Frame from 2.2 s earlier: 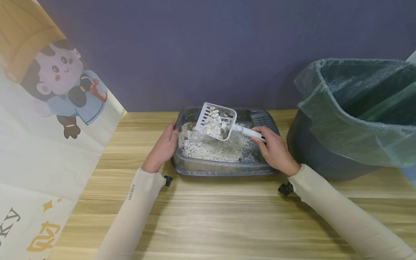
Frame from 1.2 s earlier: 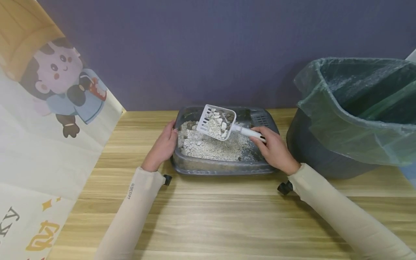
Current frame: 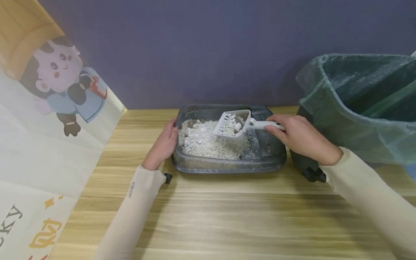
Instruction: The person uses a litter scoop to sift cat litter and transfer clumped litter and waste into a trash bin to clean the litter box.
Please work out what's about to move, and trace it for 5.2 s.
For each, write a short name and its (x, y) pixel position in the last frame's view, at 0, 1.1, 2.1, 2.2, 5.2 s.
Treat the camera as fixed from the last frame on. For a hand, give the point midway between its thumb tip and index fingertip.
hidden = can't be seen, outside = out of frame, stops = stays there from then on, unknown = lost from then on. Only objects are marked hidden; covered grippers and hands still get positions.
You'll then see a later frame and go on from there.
white slotted litter scoop: (239, 124) (222, 122) (223, 120) (223, 120) (259, 116)
right hand: (267, 127) (256, 132) (256, 130) (257, 130) (294, 119)

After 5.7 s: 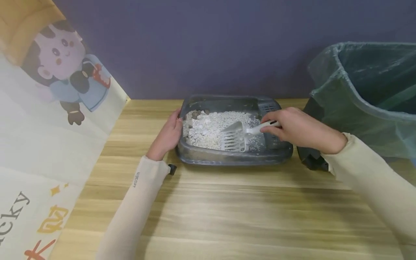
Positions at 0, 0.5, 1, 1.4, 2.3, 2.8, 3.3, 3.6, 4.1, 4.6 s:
white slotted litter scoop: (240, 135) (237, 123) (219, 135) (212, 137) (211, 131) (225, 116) (228, 111) (231, 107) (232, 109) (229, 116)
right hand: (264, 130) (259, 120) (240, 134) (235, 142) (240, 132) (257, 127) stops

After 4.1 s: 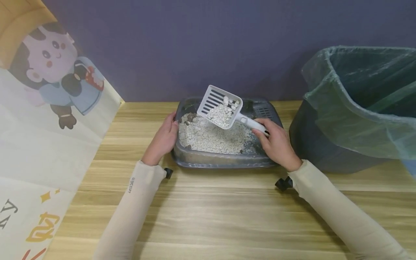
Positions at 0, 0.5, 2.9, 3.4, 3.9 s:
white slotted litter scoop: (228, 111) (224, 119) hidden hidden (264, 100)

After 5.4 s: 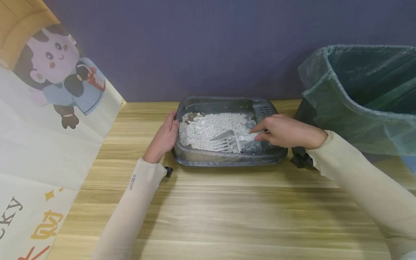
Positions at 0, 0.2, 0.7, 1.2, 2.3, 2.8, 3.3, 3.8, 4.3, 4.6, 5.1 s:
white slotted litter scoop: (233, 140) (228, 142) (213, 143) (210, 142) (218, 120) (222, 116) (226, 111) (228, 109) (228, 109) (226, 113) (227, 120)
right hand: (255, 138) (251, 139) (233, 148) (234, 145) (250, 129) (256, 129) (260, 126) (263, 120) (263, 119) (260, 121) (260, 120)

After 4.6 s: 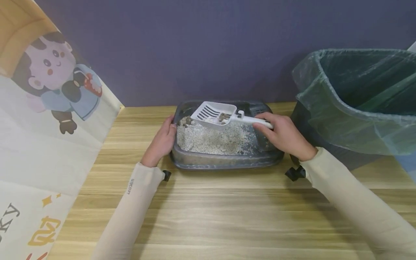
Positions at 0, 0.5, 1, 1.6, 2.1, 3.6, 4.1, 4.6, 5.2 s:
white slotted litter scoop: (222, 116) (224, 123) (226, 113) (227, 113) (226, 107) hidden hidden hidden (219, 124)
right hand: (256, 123) (256, 122) (258, 120) (262, 120) (264, 115) unknown

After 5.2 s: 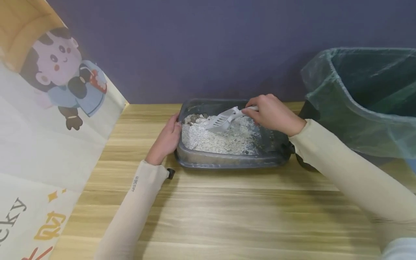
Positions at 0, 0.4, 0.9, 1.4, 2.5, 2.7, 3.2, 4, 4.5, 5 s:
white slotted litter scoop: (226, 118) (219, 120) (220, 122) (217, 122) (204, 123) (205, 126) (204, 125) (214, 118) (218, 113) (218, 110)
right hand: (246, 111) (239, 113) (239, 112) (236, 117) (229, 121) (229, 124) (229, 125) (242, 119) (248, 116) (252, 114)

